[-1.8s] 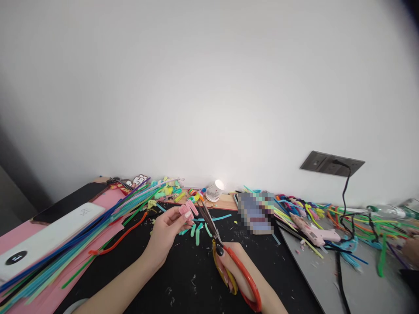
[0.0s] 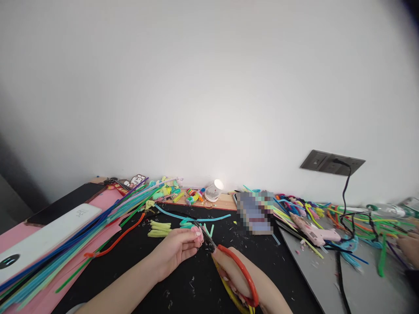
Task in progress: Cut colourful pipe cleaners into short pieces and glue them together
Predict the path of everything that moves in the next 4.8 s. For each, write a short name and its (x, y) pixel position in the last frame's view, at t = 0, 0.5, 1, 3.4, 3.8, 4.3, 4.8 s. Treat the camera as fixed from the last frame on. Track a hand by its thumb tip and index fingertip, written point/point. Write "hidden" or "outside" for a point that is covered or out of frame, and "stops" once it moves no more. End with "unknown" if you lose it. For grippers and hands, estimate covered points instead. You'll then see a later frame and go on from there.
pink pipe cleaner pieces: (198, 234) (194, 224) (186, 213) (188, 217) (186, 215) (189, 215) (190, 216)
left hand: (201, 231)/(202, 236) (196, 222)/(199, 225) (189, 214)/(187, 214) (192, 215)/(190, 220) (189, 213)/(189, 217) (192, 214)/(193, 220) (194, 215)/(195, 218)

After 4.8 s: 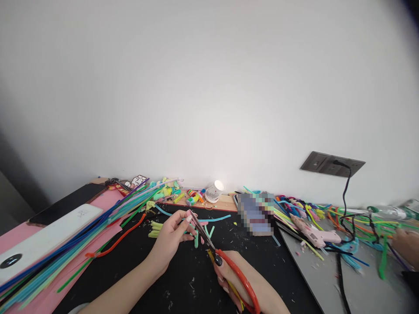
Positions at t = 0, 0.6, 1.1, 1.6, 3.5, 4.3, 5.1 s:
red and yellow scissors: (219, 256) (219, 256) (220, 256) (218, 255) (223, 252) (226, 232) (226, 229)
pink pipe cleaner pieces: (191, 216) (189, 216) (194, 222) (193, 226) (198, 232) stops
long light blue pipe cleaner: (196, 221) (196, 221) (196, 221) (196, 221) (196, 221) (196, 221) (188, 219)
left hand: (194, 216)/(195, 219) (192, 216)/(193, 219) (198, 220)/(199, 225) (197, 219)/(197, 231) (202, 225)/(197, 240) (190, 232)/(194, 238) (180, 218)/(182, 221)
right hand: (215, 255)/(222, 280) (215, 254)/(222, 278) (215, 251)/(222, 279) (214, 251)/(222, 279) (220, 242)/(222, 269) (227, 237)/(233, 249) (230, 237)/(231, 235)

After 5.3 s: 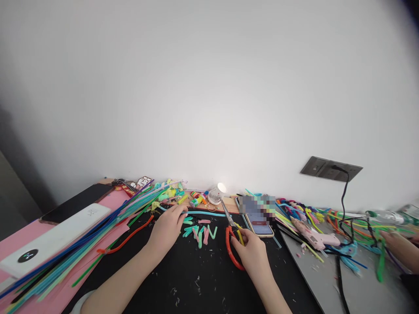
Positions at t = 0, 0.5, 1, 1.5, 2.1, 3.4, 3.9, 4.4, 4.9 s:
pile of short green pipe cleaner pieces: (191, 228) (191, 228) (191, 228) (191, 228) (193, 226) (190, 215) hidden hidden hidden
left hand: (184, 213)/(189, 213) (185, 215)/(191, 212) (185, 219)/(192, 217) (190, 219)/(194, 215) (188, 224)/(196, 222) (197, 239)/(204, 235) (191, 229)/(204, 230) (192, 232)/(206, 236) (202, 236)/(206, 237)

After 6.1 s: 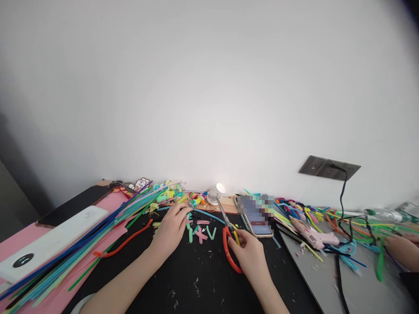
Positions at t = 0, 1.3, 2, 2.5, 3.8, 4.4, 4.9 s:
long light blue pipe cleaner: (198, 210) (192, 184) (226, 218) (246, 244) (212, 262) (198, 258) (220, 236)
left hand: (186, 216)/(194, 211) (169, 199)/(173, 199) (198, 224)/(200, 225) (203, 225)/(205, 232) (201, 229)/(205, 232) (201, 233)/(209, 225) (192, 225)/(191, 225)
right hand: (231, 237)/(231, 236) (235, 235)/(237, 231) (228, 236)/(229, 231) (221, 237)/(219, 240) (222, 240)/(222, 222) (211, 267)/(200, 255) (223, 247)/(219, 242)

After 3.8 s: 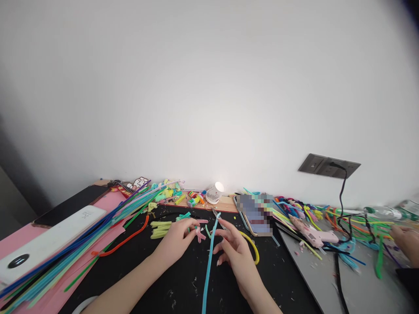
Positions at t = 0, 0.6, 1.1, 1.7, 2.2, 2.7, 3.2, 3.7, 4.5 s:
long light blue pipe cleaner: (209, 261) (195, 257) (219, 235) (234, 242) (255, 233) (237, 232) (265, 260) (264, 257) (259, 247)
short mint green pipe cleaner piece: (189, 235) (189, 235) (189, 235) (190, 234) (191, 228) (190, 225) (199, 246) (194, 230) (203, 234)
left hand: (199, 228)/(203, 231) (199, 232)/(208, 224) (190, 224)/(189, 224) (192, 234)/(192, 235) (195, 219)/(194, 228) (194, 215)/(195, 220) (207, 232)/(208, 236) (206, 229)/(196, 235) (208, 233)/(207, 242)
right hand: (220, 239)/(220, 221) (208, 266)/(197, 255) (221, 246)/(217, 241) (233, 231)/(229, 222) (244, 225)/(244, 227) (235, 226)/(236, 232) (213, 241)/(214, 245) (224, 231)/(224, 239) (213, 241)/(217, 250)

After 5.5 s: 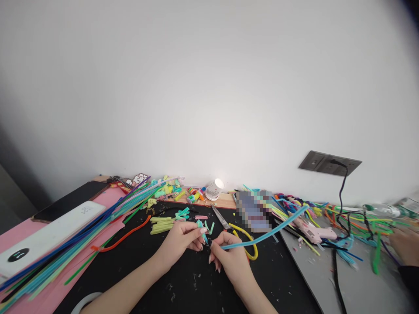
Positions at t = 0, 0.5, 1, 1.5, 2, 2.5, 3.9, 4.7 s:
long light blue pipe cleaner: (257, 241) (257, 241) (258, 241) (256, 240) (254, 240) (234, 223) (235, 219) (238, 219)
short mint green pipe cleaner piece: (202, 230) (203, 230) (200, 228) (200, 228) (198, 227) (204, 243) (212, 246) hidden
left hand: (208, 229)/(204, 241) (208, 229)/(204, 240) (208, 230)/(205, 238) (209, 231)/(206, 239) (208, 230)/(206, 236) (212, 253)/(203, 258) (208, 242)/(196, 249) (209, 245)/(207, 255)
right hand: (209, 239)/(215, 250) (209, 239)/(215, 249) (209, 240)/(215, 249) (209, 240)/(215, 249) (209, 240)/(213, 250) (215, 234)/(222, 248) (221, 230)/(224, 245) (216, 232)/(219, 246)

